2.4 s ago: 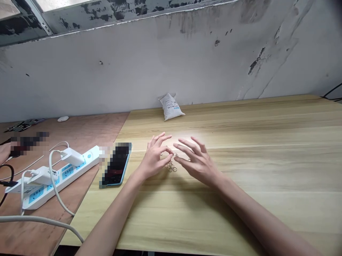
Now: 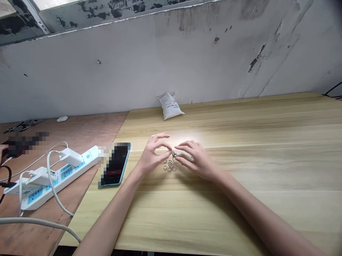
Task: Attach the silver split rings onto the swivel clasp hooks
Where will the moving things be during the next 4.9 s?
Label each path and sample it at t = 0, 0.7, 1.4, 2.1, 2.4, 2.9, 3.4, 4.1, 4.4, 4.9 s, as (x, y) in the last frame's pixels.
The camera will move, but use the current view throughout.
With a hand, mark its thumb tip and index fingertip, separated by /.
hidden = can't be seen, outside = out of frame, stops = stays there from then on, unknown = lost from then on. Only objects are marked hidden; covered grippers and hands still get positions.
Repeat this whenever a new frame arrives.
right hand: (178, 158)/(174, 150) (178, 153)/(174, 155) (179, 150)/(174, 154) (178, 151)/(177, 156) (179, 150)/(175, 155) (179, 149)/(175, 153) (178, 155)/(180, 157) (179, 160)/(178, 161) (175, 157)/(177, 151) (180, 153)/(181, 155)

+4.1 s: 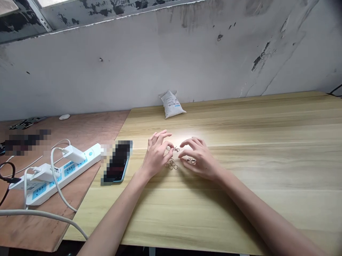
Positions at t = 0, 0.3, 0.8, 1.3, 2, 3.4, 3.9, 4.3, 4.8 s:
silver swivel clasp hook: (177, 150) (178, 153) (180, 151) (176, 152) (181, 160) hidden hidden hidden hidden
silver swivel clasp hook: (168, 149) hidden hidden hidden hidden (179, 152) (184, 155) (188, 158) hidden
left hand: (172, 148)/(173, 149) (175, 149)/(176, 151) (175, 150)/(177, 152) (173, 150)/(174, 151) (169, 148)/(170, 150) (176, 152)/(179, 152) (173, 150)/(174, 152) (166, 153)/(167, 155) (156, 146)/(158, 144)
right hand: (181, 158)/(181, 159) (177, 155)/(179, 149) (182, 151)/(183, 153) (180, 157)/(174, 158) (183, 151)/(180, 151) (180, 156)/(177, 156) (182, 152)/(176, 155) (186, 150)/(182, 151) (187, 154)/(187, 157)

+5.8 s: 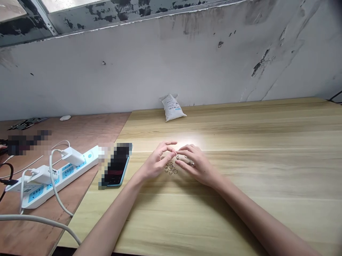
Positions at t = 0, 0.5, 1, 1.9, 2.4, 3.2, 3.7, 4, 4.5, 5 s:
silver swivel clasp hook: (177, 156) (179, 157) (179, 160) (176, 155) (177, 158) (189, 157) hidden hidden hidden hidden
silver split ring: hidden hidden hidden (172, 154) (175, 157) (164, 156) hidden hidden hidden hidden
left hand: (174, 153)/(176, 157) (175, 157)/(178, 158) (177, 162)/(178, 165) (170, 153)/(170, 156) (173, 157)/(175, 158) (162, 156)/(163, 159) (180, 169)/(180, 154) (173, 168)/(177, 164) (171, 161)/(173, 161) (175, 159)/(175, 162)
right hand: (178, 161)/(174, 156) (181, 157)/(179, 159) (180, 159)/(180, 162) (184, 156)/(175, 158) (178, 159)/(176, 160) (193, 148)/(190, 148) (184, 161)/(179, 154) (186, 158)/(179, 158) (194, 148)/(210, 156) (192, 144)/(193, 151)

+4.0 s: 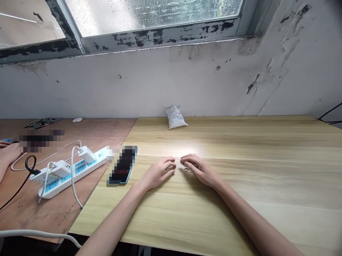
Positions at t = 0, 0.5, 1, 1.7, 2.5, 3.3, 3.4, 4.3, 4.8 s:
left hand: (174, 171)/(178, 167) (172, 165)/(174, 165) (176, 164)/(175, 166) (177, 160)/(176, 160) stops
right hand: (186, 162)/(180, 162) (193, 154)/(207, 162) (192, 150)/(192, 157) (187, 159)/(189, 165) (184, 160)/(183, 161) (184, 160)/(182, 161) (184, 160)/(182, 161) (185, 160)/(185, 161) (187, 160)/(185, 162)

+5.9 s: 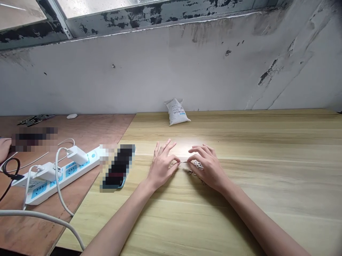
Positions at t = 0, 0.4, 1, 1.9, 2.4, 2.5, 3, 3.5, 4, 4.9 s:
left hand: (179, 162)/(180, 164) (178, 161)/(179, 163) (177, 162)/(178, 162) (178, 163)/(178, 165) (183, 165)/(183, 166) (184, 167)/(184, 168) (182, 169)/(184, 170) (174, 161)/(175, 164) (175, 162)/(175, 165) (176, 160)/(176, 162)
right hand: (190, 161)/(189, 163) (189, 160)/(187, 161) (187, 159)/(185, 160) (187, 159)/(186, 161) (184, 163)/(183, 164) (185, 163)/(183, 164) (184, 164)/(184, 166) (187, 162)/(188, 165) (187, 161)/(189, 166) (181, 167)/(183, 166)

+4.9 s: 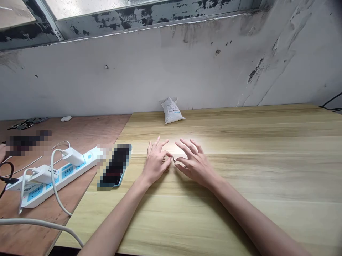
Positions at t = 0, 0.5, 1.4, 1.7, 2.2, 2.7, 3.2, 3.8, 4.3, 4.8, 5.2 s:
silver swivel clasp hook: (174, 160) (176, 157) (177, 157) (177, 157) (177, 159) (178, 152) stops
silver swivel clasp hook: hidden hidden (184, 168) (184, 168) (184, 168) (184, 168) (182, 167) (180, 162) (179, 160) (179, 160) (178, 163)
left hand: (171, 157)/(172, 159) (173, 158)/(175, 159) (173, 160)/(173, 160) (173, 157)/(175, 158) (173, 159)/(172, 163) (168, 162)/(168, 162) (169, 161)/(169, 162) (169, 160)/(167, 163) (171, 159)/(170, 165) (171, 161)/(172, 163) (173, 166)/(173, 167)
right hand: (176, 163)/(178, 163) (177, 159)/(176, 158) (180, 157)/(182, 160) (179, 157)/(180, 158) (182, 157)/(182, 160) (184, 155)/(184, 155) (187, 162)/(192, 169) (184, 160)/(187, 166) (182, 158)/(186, 164) stops

